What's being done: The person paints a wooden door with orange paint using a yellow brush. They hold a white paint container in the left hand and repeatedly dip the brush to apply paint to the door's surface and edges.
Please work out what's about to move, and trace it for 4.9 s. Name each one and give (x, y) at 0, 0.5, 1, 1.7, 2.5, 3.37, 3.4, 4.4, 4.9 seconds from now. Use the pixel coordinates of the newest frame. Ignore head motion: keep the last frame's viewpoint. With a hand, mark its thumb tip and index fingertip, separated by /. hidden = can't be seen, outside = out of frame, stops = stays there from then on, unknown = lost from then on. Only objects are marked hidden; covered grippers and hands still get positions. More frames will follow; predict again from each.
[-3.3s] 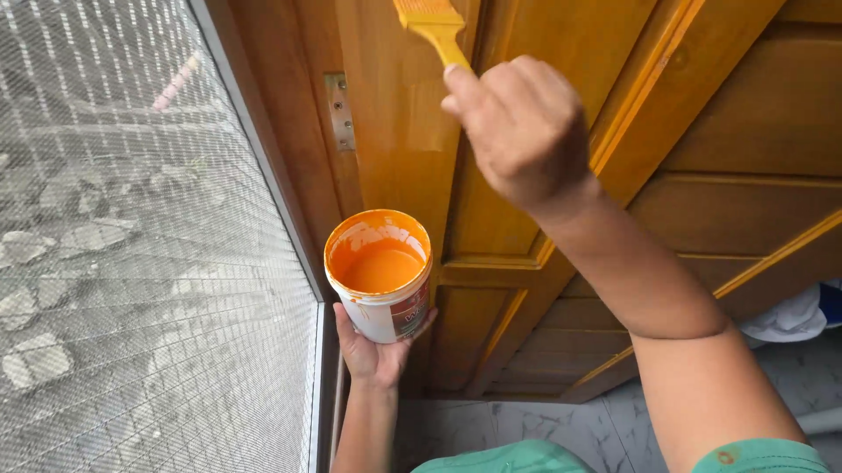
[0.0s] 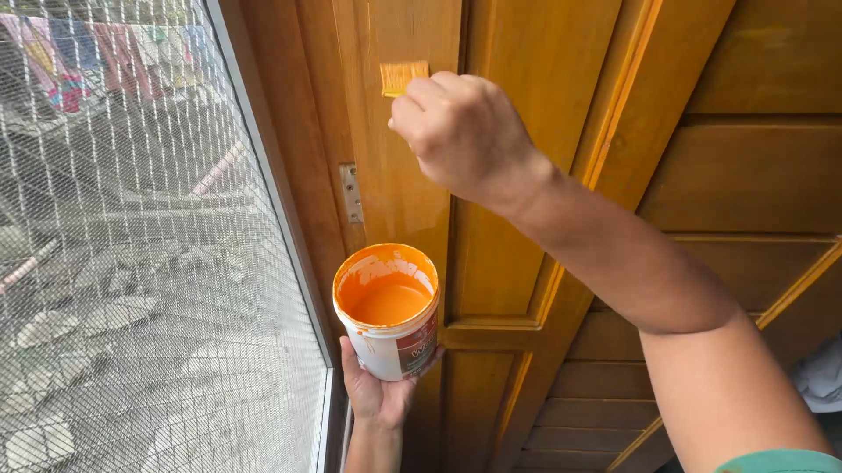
yellow paintbrush: (405, 87) (371, 57) (398, 125) (429, 202) (471, 156) (452, 253) (454, 259) (426, 168) (426, 165)
white container of orange paint: (389, 311) (393, 312) (390, 313) (397, 320) (399, 330) (397, 331) (397, 330) (395, 338) (394, 339)
left hand: (341, 339)/(383, 308) (345, 339)/(388, 309) (342, 342)/(384, 311) (349, 348)/(392, 315) (355, 356)/(394, 326) (356, 358)/(391, 326) (356, 358)/(391, 326) (357, 369)/(392, 335) (358, 372)/(391, 336)
right hand: (396, 98)/(413, 109) (375, 93)/(376, 86) unknown

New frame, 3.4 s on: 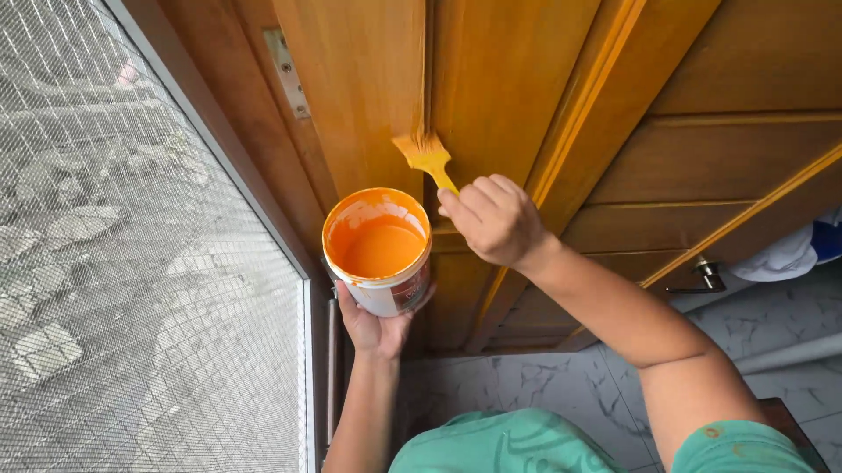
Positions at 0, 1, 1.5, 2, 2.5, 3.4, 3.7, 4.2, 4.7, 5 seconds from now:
yellow paintbrush: (437, 169) (394, 44) (393, 39) (392, 32) (399, 126) (414, 202) (425, 149) (439, 156) (440, 145) (445, 179)
right hand: (441, 201)/(445, 189) (405, 97)/(410, 90) (380, 69)/(399, 70) (400, 94)/(414, 90) (416, 174)/(419, 159) (425, 225)/(423, 212) (434, 192)/(436, 178) (450, 197)/(451, 183) (455, 187)/(457, 178) (458, 203)/(458, 194)

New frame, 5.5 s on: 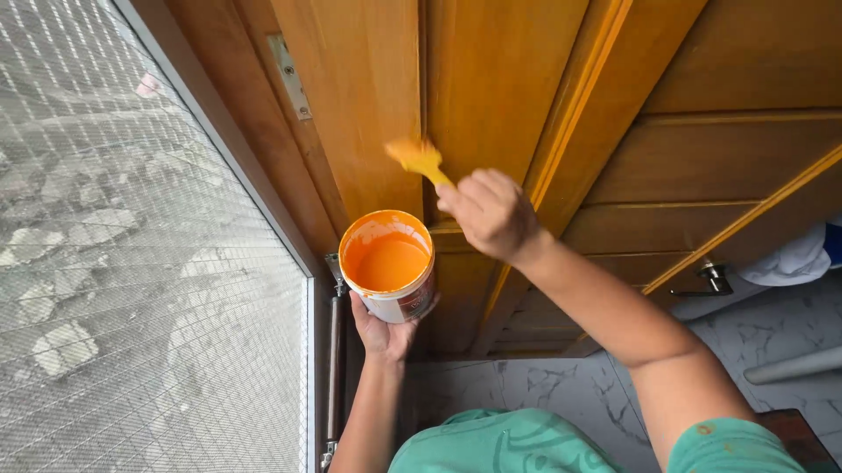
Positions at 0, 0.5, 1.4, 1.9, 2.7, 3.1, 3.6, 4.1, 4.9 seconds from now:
yellow paintbrush: (432, 172) (435, 129) (526, 8) (438, 128) (441, 193) (432, 175) (425, 125) (434, 110) (443, 173)
right hand: (439, 192)/(446, 190) (440, 158)/(447, 153) (559, 34)/(568, 16) (441, 169)/(445, 159) (447, 223)/(444, 207) (438, 207)/(437, 192) (441, 178)/(439, 160) (445, 177)/(446, 161) (448, 203)/(446, 190)

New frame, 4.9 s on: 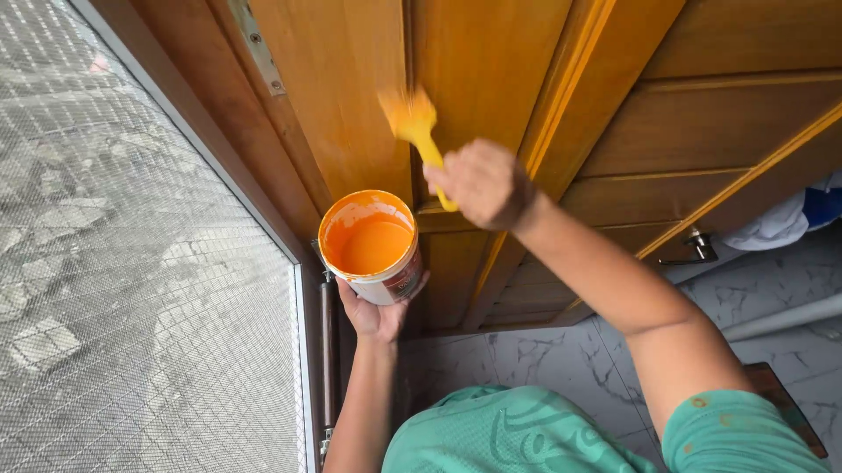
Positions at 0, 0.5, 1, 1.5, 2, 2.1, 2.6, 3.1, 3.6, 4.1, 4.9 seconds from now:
yellow paintbrush: (425, 145) (428, 101) (426, 73) (441, 57) (431, 103) (428, 60) (444, 107) (445, 103) (428, 138) (422, 154) (423, 163)
right hand: (432, 177)/(428, 162) (432, 151)/(432, 133) (433, 138)/(434, 120) (437, 129)/(442, 116) (437, 157)/(439, 145) (438, 130)/(438, 113) (452, 159)/(456, 153) (445, 159)/(450, 144) (435, 182)/(432, 166) (426, 191)/(423, 173) (438, 207)/(435, 194)

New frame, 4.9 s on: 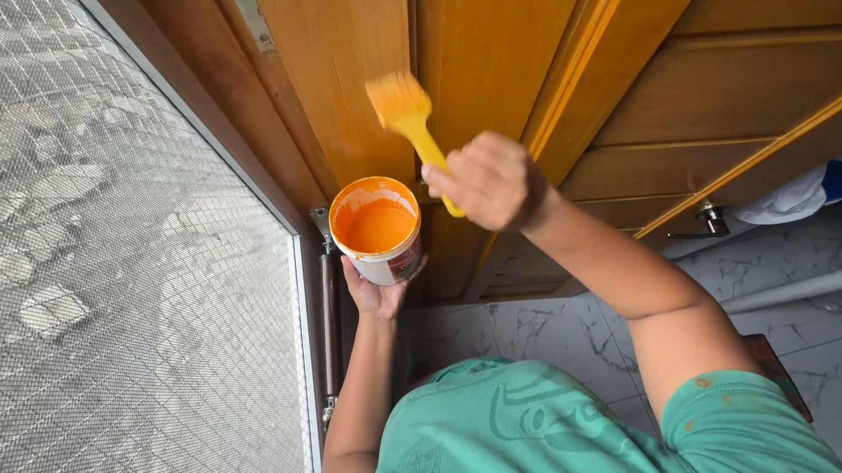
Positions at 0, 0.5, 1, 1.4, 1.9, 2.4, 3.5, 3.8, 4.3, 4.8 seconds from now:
yellow paintbrush: (418, 135) (413, 181) (406, 178) (375, 122) (355, 105) (351, 150) (338, 93) outside outside (427, 7)
white container of orange paint: (378, 230) (378, 233) (379, 235) (376, 235) (379, 237) (379, 239) (371, 228) (364, 214) (362, 218) (370, 224)
left hand: (341, 255)/(373, 225) (344, 259)/(376, 227) (346, 261)/(377, 230) (345, 264)/(374, 233) (348, 265)/(376, 234) (348, 267)/(377, 234) (335, 255)/(368, 221) (324, 248)/(361, 209) (324, 253)/(357, 211) (335, 255)/(366, 221)
right hand: (435, 183)/(431, 169) (428, 215)/(421, 202) (422, 213)/(408, 197) (394, 172)/(383, 155) (376, 174)/(363, 157) (379, 202)/(367, 185) (375, 138)/(354, 117) (352, 7)/(356, 12) outside (450, 79)/(440, 59)

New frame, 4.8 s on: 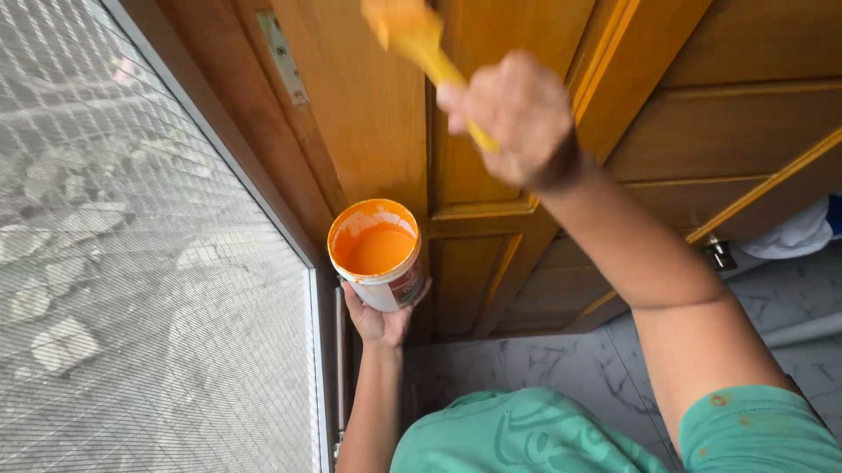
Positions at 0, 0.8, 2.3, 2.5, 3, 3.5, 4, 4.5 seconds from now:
yellow paintbrush: (434, 64) (434, 124) (411, 229) (404, 167) (389, 196) (392, 222) (408, 194) (429, 222)
white container of orange paint: (378, 254) (391, 264) (405, 281) (406, 280) (403, 279) (401, 283) (400, 278) (402, 276)
left hand: (343, 283)/(373, 250) (358, 290)/(387, 262) (374, 300)/(401, 278) (374, 302)/(400, 279) (372, 301)/(399, 277) stops
right hand: (455, 124)/(445, 109) (447, 175)/(444, 159) (425, 255)/(413, 244) (416, 215)/(410, 202) (408, 234)/(398, 223) (410, 249)/(400, 237) (424, 230)/(420, 219) (440, 251)/(435, 239)

